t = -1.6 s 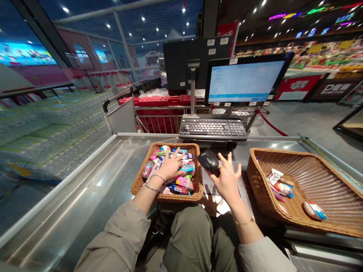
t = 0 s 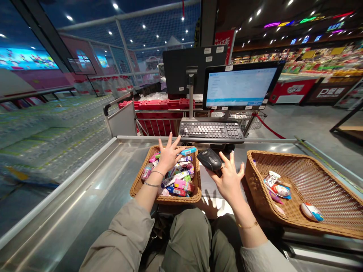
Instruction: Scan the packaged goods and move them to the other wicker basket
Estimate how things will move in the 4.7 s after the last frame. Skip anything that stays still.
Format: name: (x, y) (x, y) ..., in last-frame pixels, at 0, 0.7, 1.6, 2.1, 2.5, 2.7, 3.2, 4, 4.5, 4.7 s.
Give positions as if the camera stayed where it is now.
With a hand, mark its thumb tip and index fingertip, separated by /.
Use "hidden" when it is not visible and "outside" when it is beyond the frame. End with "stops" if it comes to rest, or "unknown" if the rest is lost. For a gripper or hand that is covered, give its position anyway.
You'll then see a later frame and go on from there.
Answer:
black handheld barcode scanner: (210, 160) (212, 159) (213, 159) (213, 159) (213, 159) (213, 159) (214, 160) (214, 159) (216, 159) (220, 159)
small blue candy pack: (189, 151) (194, 148) (198, 147) (198, 147) (198, 146) (198, 147) (199, 147) (199, 146) (200, 145) (204, 145)
left hand: (181, 155)/(186, 148) (186, 151)/(190, 145) (190, 150)/(194, 144) stops
right hand: (210, 168)/(212, 169) (212, 169)/(213, 167) (214, 168)/(214, 166) (213, 169)/(215, 167) (214, 169)/(215, 167) (214, 169)/(215, 167) (215, 168)/(215, 166) (217, 169)/(216, 166) (217, 169)/(218, 167) (220, 168)/(221, 166)

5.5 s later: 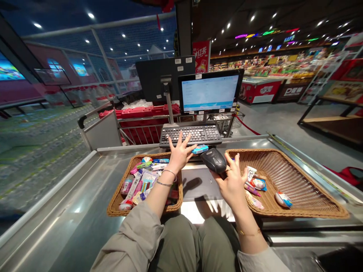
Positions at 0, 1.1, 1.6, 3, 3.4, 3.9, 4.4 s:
black handheld barcode scanner: (215, 160) (261, 162) (251, 161) (193, 159) (187, 166) (187, 168) (188, 169)
small blue candy pack: (200, 150) (244, 158) hidden (255, 190) stops
left hand: (192, 153)/(197, 147) (241, 160)/(244, 155) (231, 158)/(231, 144) (168, 167)/(168, 154) (165, 180)/(166, 168) (163, 194)/(164, 186) (161, 195)/(161, 192)
right hand: (215, 171)/(216, 166) (253, 167)/(267, 160) (246, 168)/(253, 161) (194, 165)/(196, 164) (189, 173)/(191, 171) (190, 177)/(192, 175) (191, 176)/(193, 175)

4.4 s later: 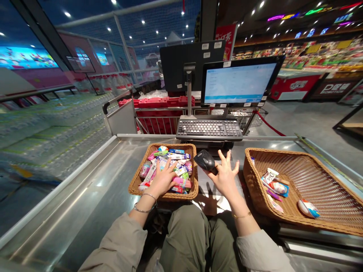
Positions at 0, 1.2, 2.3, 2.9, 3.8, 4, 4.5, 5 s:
pink striped snack packet: (181, 182) (180, 171) (182, 155) (186, 149) (190, 145) (192, 144) stops
left hand: (177, 182)/(176, 180) (174, 172)/(176, 166) (173, 158)/(175, 152) (179, 153)/(179, 145) (183, 150)/(183, 143) stops

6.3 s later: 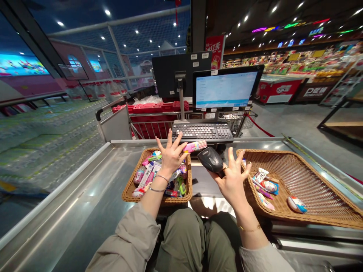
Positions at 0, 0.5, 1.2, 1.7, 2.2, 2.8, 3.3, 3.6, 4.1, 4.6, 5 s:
black handheld barcode scanner: (211, 160) (233, 158) (272, 162) (295, 165) (275, 163) (226, 164) (215, 166) (213, 166) (201, 168) (189, 175) (189, 176)
pink striped snack packet: (195, 146) (208, 145) (235, 148) (257, 156) (259, 168) (261, 183) stops
left hand: (188, 152)/(187, 145) (200, 151)/(200, 143) (231, 153)/(230, 144) (255, 158)/(261, 147) (240, 158)/(241, 142) (188, 163)/(186, 150) (169, 167)/(168, 155) (170, 173)/(169, 161) (166, 184)/(167, 172) (160, 186)/(159, 179) (158, 184)/(160, 180)
right hand: (214, 170)/(215, 165) (234, 169)/(234, 164) (265, 169)/(269, 167) (281, 170)/(295, 165) (270, 170)/(274, 168) (231, 175)/(232, 165) (222, 176)/(221, 166) (221, 177)/(220, 166) (209, 177)/(205, 170) (197, 182)/(193, 175) (196, 182)/(194, 175)

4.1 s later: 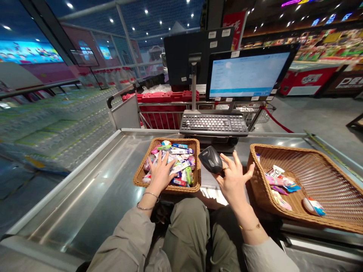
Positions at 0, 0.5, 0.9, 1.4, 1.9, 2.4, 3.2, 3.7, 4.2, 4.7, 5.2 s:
black handheld barcode scanner: (212, 160) (199, 166) (199, 166) (200, 166) (201, 165) (201, 166) (208, 162) (215, 159) stops
long white and blue candy stick pack: (180, 166) (180, 166) (180, 166) (179, 166) (179, 166) (179, 164) (185, 152) (195, 144) (202, 142) (206, 141) (207, 141)
left hand: (175, 173)/(176, 161) (169, 174)/(168, 167) (167, 173)/(169, 168) (170, 169)/(172, 164) (170, 168)/(172, 165) (171, 166)/(172, 164) (174, 156)/(174, 153) (183, 149)/(183, 146) (190, 147)/(189, 144) (195, 146)/(194, 142) (195, 146)/(195, 143)
right hand: (220, 170)/(217, 162) (206, 174)/(203, 166) (206, 174)/(204, 166) (208, 174)/(204, 166) (208, 174)/(205, 167) (209, 173)/(206, 166) (212, 171)/(212, 164) (221, 169)/(219, 161) (220, 170)/(220, 162) (222, 169)/(221, 163) (224, 170)/(222, 163)

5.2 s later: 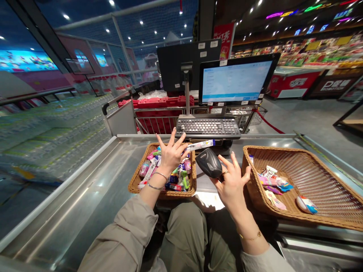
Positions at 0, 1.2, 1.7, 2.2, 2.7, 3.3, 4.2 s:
black handheld barcode scanner: (209, 163) (210, 163) (214, 163) (228, 162) (248, 163) (275, 167) (285, 169)
long white and blue candy stick pack: (200, 145) (200, 145) (203, 144) (217, 144) (238, 146) (286, 156) hidden
left hand: (189, 150)/(189, 147) (189, 150)/(188, 147) (191, 150)/(191, 146) (203, 150)/(202, 145) (222, 150)/(221, 145) (253, 156)/(253, 150) (258, 158)/(263, 147)
right hand: (217, 173)/(215, 167) (215, 173)/(215, 166) (219, 173)/(219, 166) (231, 174)/(232, 166) (247, 173)/(251, 165) (269, 176)/(279, 169) (276, 175)/(290, 170)

